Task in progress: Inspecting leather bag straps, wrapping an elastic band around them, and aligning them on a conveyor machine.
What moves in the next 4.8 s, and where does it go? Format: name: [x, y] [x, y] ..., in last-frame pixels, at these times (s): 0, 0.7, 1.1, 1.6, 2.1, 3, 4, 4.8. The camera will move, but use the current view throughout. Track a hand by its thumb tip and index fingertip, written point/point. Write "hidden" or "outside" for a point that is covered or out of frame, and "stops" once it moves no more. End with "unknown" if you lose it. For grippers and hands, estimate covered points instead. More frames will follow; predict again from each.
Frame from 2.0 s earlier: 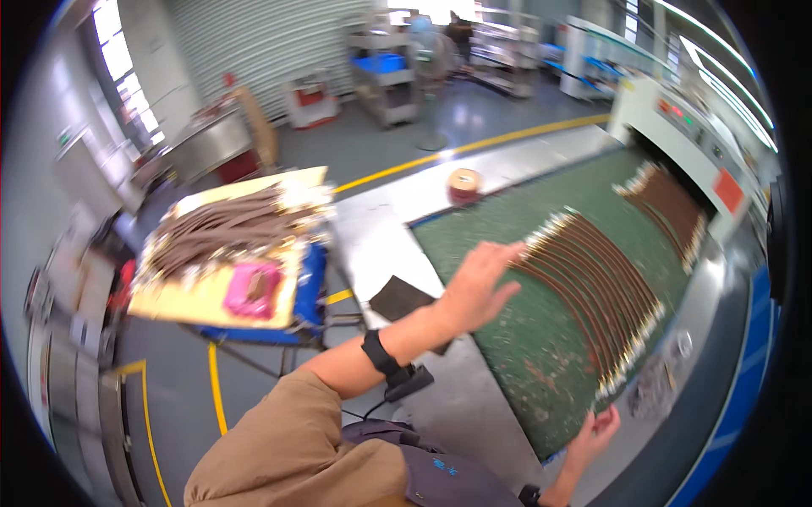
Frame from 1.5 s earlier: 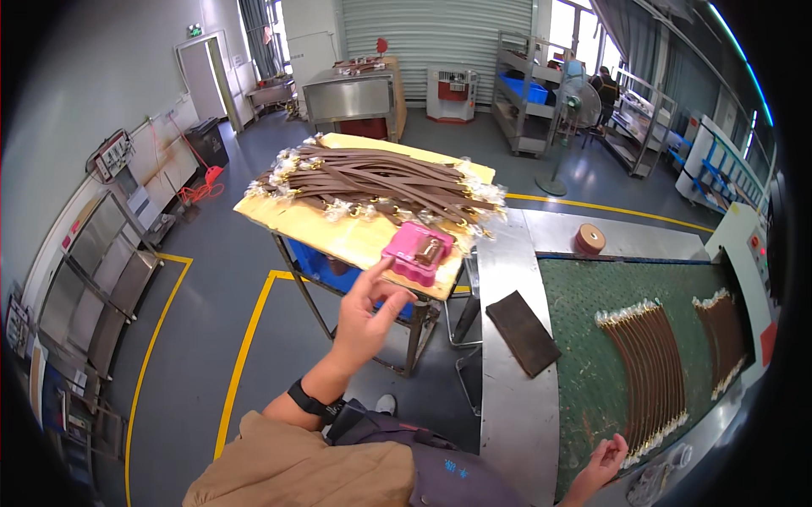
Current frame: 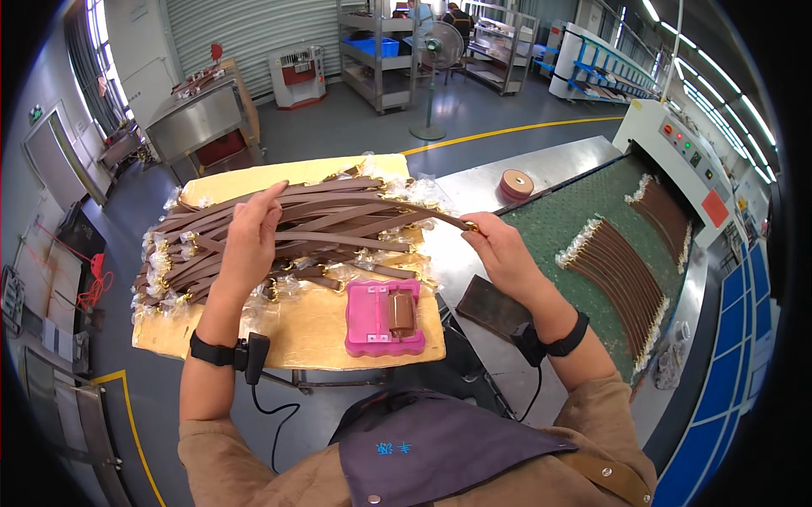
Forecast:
brown leather strap with gold clasps: [370, 203] [394, 201] [311, 264] [280, 269] [282, 267] [286, 279] stops
right hand: [463, 236]/[463, 227] [529, 242]/[520, 243] [432, 259]/[437, 265] [426, 289]/[425, 276] [434, 285]/[428, 271] [437, 282]/[456, 305] [423, 298]/[421, 291] [422, 303]/[419, 293]

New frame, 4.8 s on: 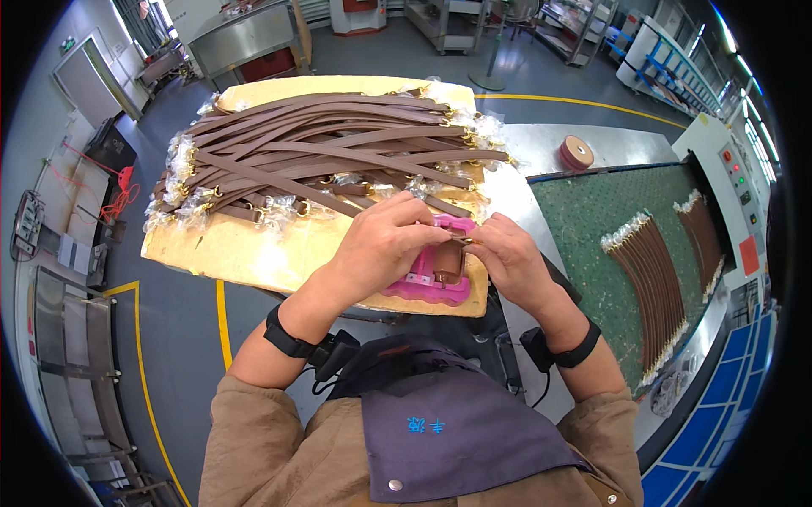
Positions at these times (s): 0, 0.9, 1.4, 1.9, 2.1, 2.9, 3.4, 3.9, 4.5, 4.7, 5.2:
brown leather strap with gold clasps: [324, 199] [317, 222] [310, 209] [313, 196] [313, 196] [323, 198] [354, 206] [436, 240] [502, 254] [515, 257] [529, 259]
left hand: [426, 237]/[445, 233] [434, 244]/[451, 229] [430, 235]/[445, 217] [411, 226]/[429, 220] [413, 227]/[429, 220] [423, 235]/[442, 229] [425, 241]/[447, 232] [423, 243]/[445, 235] [424, 245]/[446, 236] [423, 244]/[443, 236] [422, 240]/[440, 236]
right hand: [470, 251]/[469, 239] [501, 248]/[509, 279] [479, 245]/[477, 253] [469, 242]/[468, 233] [468, 243]/[470, 235] [480, 248]/[475, 236] [520, 256]/[522, 254] [570, 276]/[572, 273] [620, 295]/[618, 295] [626, 297]/[624, 297] [629, 298]/[627, 298]

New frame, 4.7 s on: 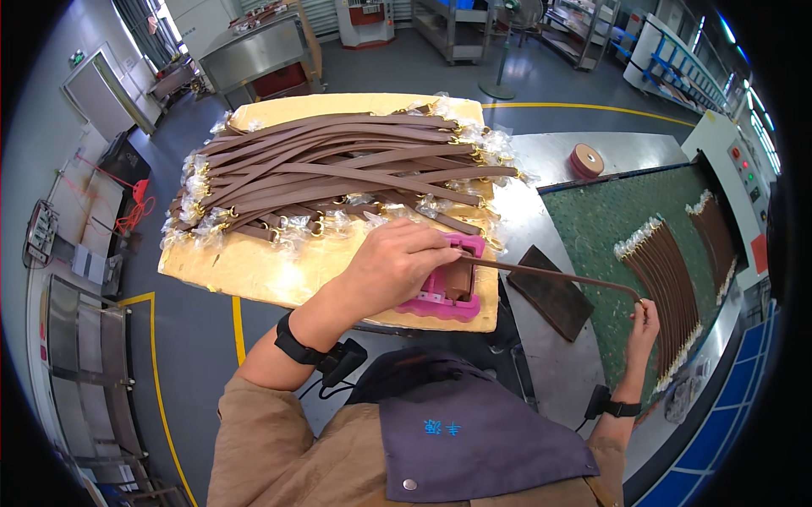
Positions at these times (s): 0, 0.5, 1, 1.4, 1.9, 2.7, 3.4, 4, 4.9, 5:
brown leather strap with gold clasps: [527, 270] [540, 272] [545, 276] [548, 279] [549, 281] [577, 331] [718, 267] [677, 285] [708, 316] [708, 312]
left hand: [434, 261]/[454, 253] [433, 258]/[450, 253] [427, 262]/[454, 253] [431, 265]/[464, 253] [436, 268]/[469, 257] [409, 307]/[457, 299] [597, 368]/[603, 355] [608, 394]/[617, 389] [586, 378]/[608, 379] [603, 402]/[630, 410]
right hand: [638, 305]/[636, 304] [641, 305]/[639, 305] [641, 309]/[637, 310] [641, 312]/[637, 312] [638, 315]/[635, 315] [645, 346]/[642, 347] [643, 405]/[630, 408] [636, 402]/[627, 406] [656, 423]/[645, 428] [657, 421]/[647, 426]

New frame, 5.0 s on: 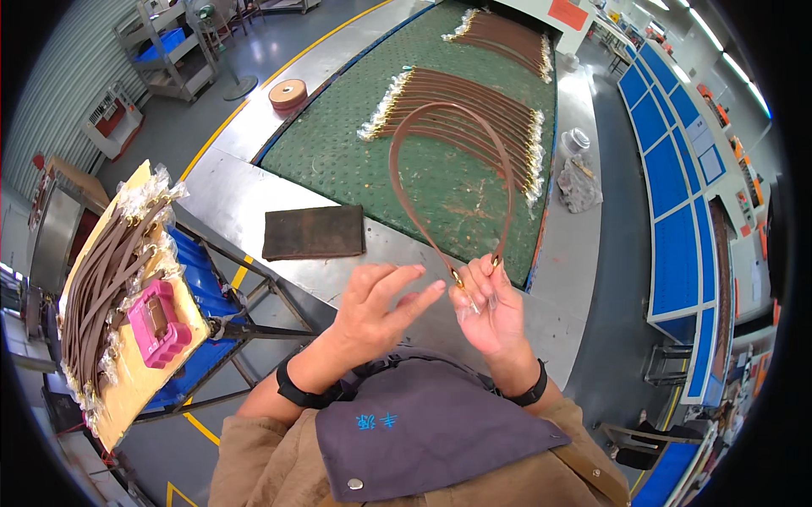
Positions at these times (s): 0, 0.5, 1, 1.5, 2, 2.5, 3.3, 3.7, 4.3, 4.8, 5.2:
brown leather strap with gold clasps: [444, 104] [435, 100] [438, 113] [418, 130] [406, 134] [424, 143] [470, 120] [498, 116] [503, 118] [457, 145] [452, 145]
left hand: [402, 298]/[437, 284] [397, 294]/[440, 288] [365, 273]/[386, 259] [336, 259]/[350, 245] [390, 292]/[428, 284] [365, 264]/[393, 241] [400, 276]/[381, 224] [480, 276]/[438, 229] [384, 171]/[372, 135] [357, 150]/[363, 126] [361, 147]/[369, 128]
right hand: [503, 261]/[491, 277] [502, 265]/[489, 283] [500, 262]/[489, 277] [492, 261]/[484, 281] [489, 269]/[480, 291] [488, 263]/[480, 281] [520, 271]/[503, 287] [534, 271]/[515, 283] [568, 228]/[561, 231] [528, 204]/[531, 205] [517, 206]/[521, 207]

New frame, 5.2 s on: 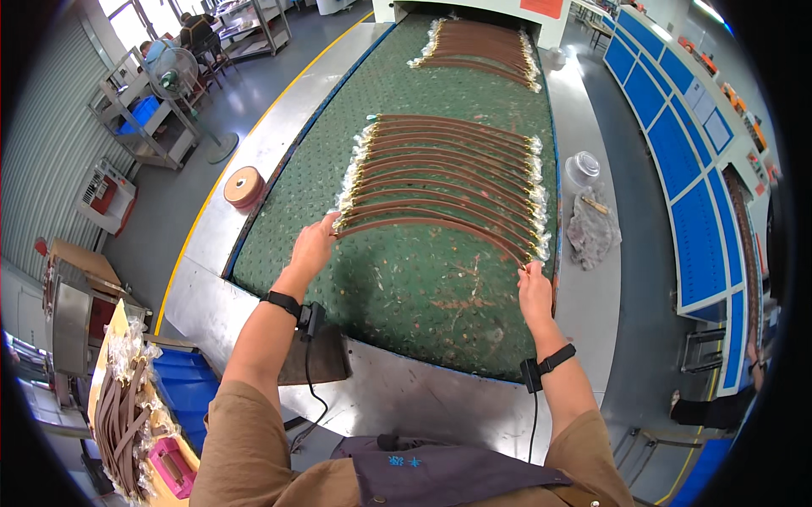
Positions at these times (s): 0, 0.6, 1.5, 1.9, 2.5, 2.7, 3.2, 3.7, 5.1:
left hand: [331, 239]/[336, 215] [336, 236]/[336, 211] [331, 238]/[332, 214] [329, 239]/[332, 213] [335, 237]/[335, 212] [336, 238]/[331, 213] [367, 352]/[348, 325] outside [96, 449]/[92, 441]
right hand: [522, 271]/[527, 270] [522, 275]/[530, 274] [522, 279]/[528, 275] [526, 278]/[531, 272] [527, 282]/[540, 268] [528, 304]/[546, 288] [491, 357]/[495, 340] [412, 402]/[409, 392] [110, 392]/[121, 384]

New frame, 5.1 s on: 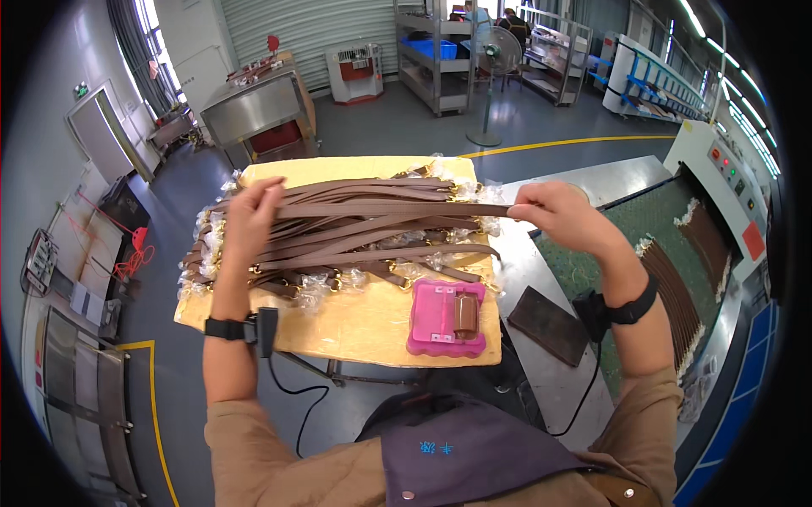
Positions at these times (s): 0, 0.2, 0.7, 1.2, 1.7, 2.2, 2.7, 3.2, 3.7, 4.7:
brown leather strap with gold clasps: [387, 208] [374, 206] [363, 242] [349, 265] [346, 270] [351, 266] [350, 269] [351, 269] [359, 271] [427, 298]
left hand: [282, 192]/[285, 182] [233, 180]/[239, 176] [275, 178]/[271, 163] [450, 292]/[466, 272] [458, 301]/[473, 279] [457, 301]/[475, 285] [443, 308]/[460, 297] [440, 309]/[459, 298] [444, 311]/[462, 300] [442, 311]/[462, 304]
right hand: [512, 206]/[522, 214] [518, 213]/[526, 231] [491, 221]/[503, 246] [480, 273]/[498, 302] [488, 287]/[497, 315] [486, 307]/[489, 302] [481, 309]/[485, 302] [480, 310]/[487, 305] [488, 308]/[488, 301] [567, 320]/[569, 317]

